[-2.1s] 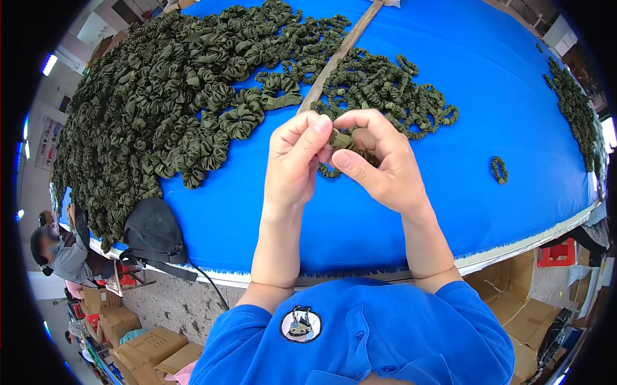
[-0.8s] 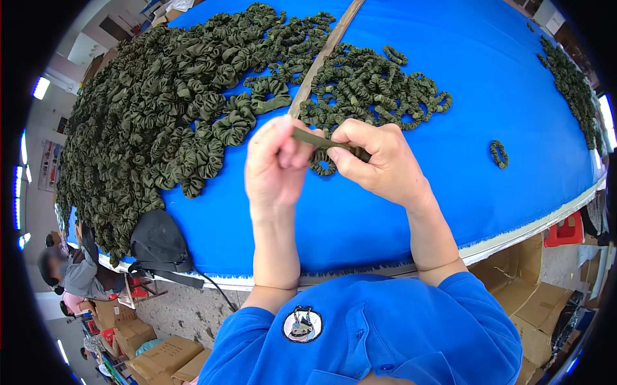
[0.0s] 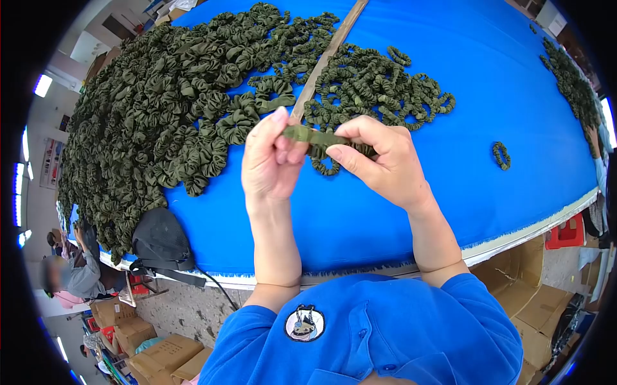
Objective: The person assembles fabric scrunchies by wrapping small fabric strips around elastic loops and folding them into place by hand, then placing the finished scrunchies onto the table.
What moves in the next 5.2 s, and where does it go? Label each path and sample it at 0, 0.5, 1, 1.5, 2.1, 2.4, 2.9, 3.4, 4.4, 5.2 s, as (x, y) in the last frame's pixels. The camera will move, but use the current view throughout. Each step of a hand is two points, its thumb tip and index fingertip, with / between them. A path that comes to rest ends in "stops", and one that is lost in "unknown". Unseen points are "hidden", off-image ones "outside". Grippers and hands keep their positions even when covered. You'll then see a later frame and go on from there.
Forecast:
olive green fabric scrunchie: (330, 141) (336, 146) (335, 143) (353, 143) (338, 143) (352, 145) (355, 152) (344, 143) (344, 144) (335, 138)
left hand: (287, 113)/(292, 139) (297, 113)/(299, 139) (286, 114)/(287, 139) (331, 132)/(337, 151) (297, 115)/(306, 140) (318, 119)/(325, 138) (330, 127)/(327, 151) (296, 119)/(300, 147) (307, 125)/(310, 142) (292, 111)/(300, 120)
right hand: (341, 156)/(342, 150) (333, 159)/(334, 155) (345, 152)/(344, 152) (345, 150)/(347, 145) (341, 151)/(343, 147) (342, 151)/(346, 151) (346, 151)/(347, 152) (350, 156)/(353, 156) (353, 152)/(353, 146) (348, 152)/(350, 147)

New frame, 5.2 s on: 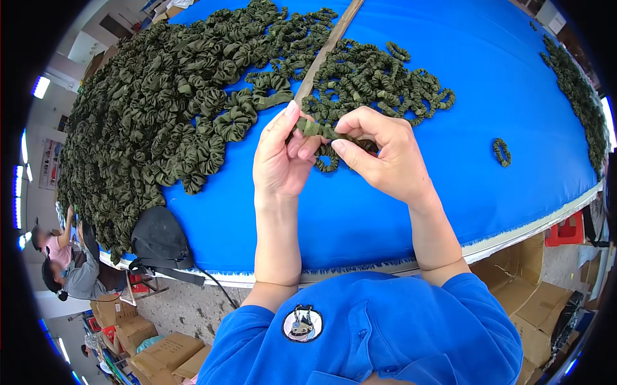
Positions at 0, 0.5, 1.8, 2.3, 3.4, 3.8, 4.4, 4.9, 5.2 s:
olive green fabric scrunchie: (333, 135) (344, 139) (339, 143) (351, 146) (333, 117) (342, 117) (370, 141) (387, 154) (388, 166)
left hand: (289, 107)/(297, 117) (319, 113)/(322, 129) (301, 120)/(302, 134) (332, 128)/(326, 143) (294, 102)/(309, 111) (315, 107)/(327, 99) (363, 136)/(367, 124) (399, 136)/(400, 130) (460, 164)/(459, 164)
right hand: (346, 149)/(348, 143) (344, 144)/(349, 140) (348, 154)/(351, 154) (347, 153)/(350, 153) (364, 115)/(359, 97) (355, 122)/(350, 104) (389, 156)/(387, 142) (443, 250)/(448, 250) (443, 247)/(445, 252)

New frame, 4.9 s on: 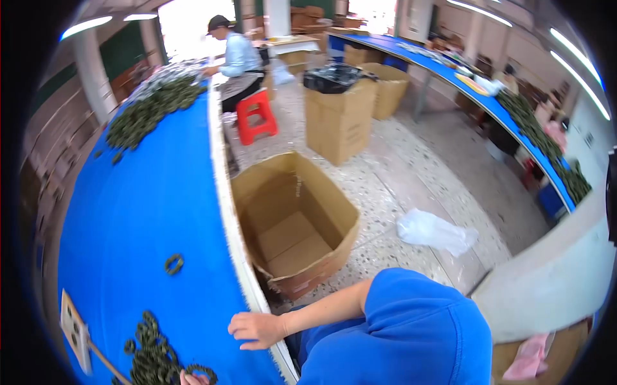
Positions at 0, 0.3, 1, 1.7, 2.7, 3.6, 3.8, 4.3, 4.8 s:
olive green fabric scrunchie: (201, 374) (206, 378) outside outside outside outside outside outside outside
left hand: (184, 369)/(181, 365) (179, 337)/(182, 332) (202, 376)/(201, 371) outside outside outside outside outside outside
right hand: (243, 343)/(242, 338) (242, 341)/(246, 337) (242, 338)/(249, 337) outside outside outside outside outside outside

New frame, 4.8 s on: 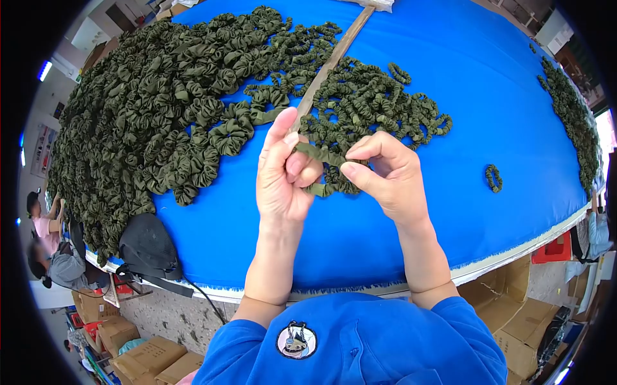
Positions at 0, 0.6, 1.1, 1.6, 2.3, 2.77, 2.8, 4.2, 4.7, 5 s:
olive green fabric scrunchie: (328, 166) (347, 179) (333, 146) (348, 161) (331, 159) (331, 153) (331, 153) (336, 160) (348, 161) (344, 145)
left hand: (300, 138)/(307, 117) (342, 152)/(353, 138) (304, 132)/(313, 113) (335, 138)/(344, 131) (304, 134)/(309, 116) (308, 133)/(321, 115) (308, 133)/(321, 115) (325, 144)/(316, 140) (324, 139)/(336, 135) (313, 130)/(328, 123)
right hand: (347, 167)/(349, 160) (352, 168)/(349, 159) (354, 151)/(353, 140) (355, 156)/(358, 143) (349, 168)/(347, 164) (369, 146)/(366, 137) (368, 147)/(365, 139) (353, 174)/(353, 167) (358, 163)/(362, 150) (362, 147)/(363, 137)

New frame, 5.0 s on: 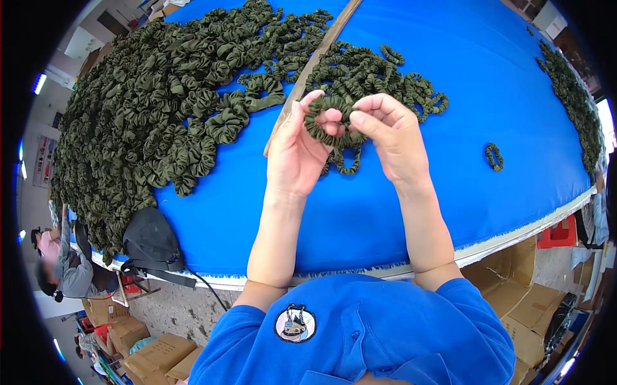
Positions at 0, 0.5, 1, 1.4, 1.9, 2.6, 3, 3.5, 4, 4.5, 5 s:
olive green fabric scrunchie: (334, 121) (350, 129) (349, 128) (419, 145) (486, 157) stops
left hand: (300, 108)/(316, 101) (314, 116)/(331, 108) (317, 113)/(331, 106) (324, 116)/(330, 102) (280, 115)/(288, 95) unknown
right hand: (350, 122)/(352, 112) (363, 112)/(359, 108) (373, 111)/(363, 107) (440, 139)/(434, 136) (478, 187)/(477, 184) (434, 180)/(434, 170) unknown

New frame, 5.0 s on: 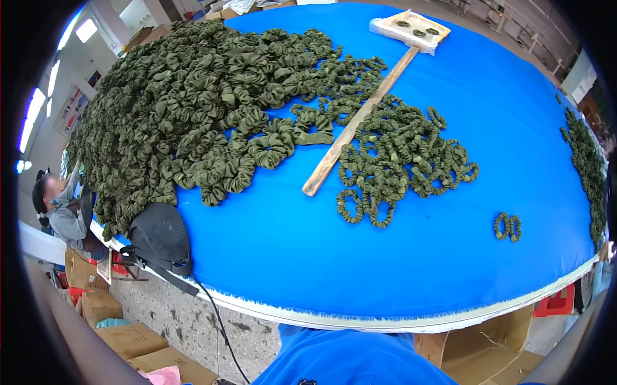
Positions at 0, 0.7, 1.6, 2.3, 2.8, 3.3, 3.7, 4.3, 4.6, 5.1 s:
olive green fabric scrunchie: (350, 206) (350, 206) (350, 206) (350, 206) (347, 201) (413, 159) (413, 152) (407, 173) (411, 166) (405, 180)
left hand: (126, 360)/(107, 351) (132, 366)/(109, 359) (158, 348)/(127, 335) (178, 365)/(149, 363) (182, 357)/(143, 352) (392, 162)/(389, 125) (384, 150)/(393, 131) (389, 166)/(400, 157) (417, 189)/(417, 169) (405, 185)/(404, 166)

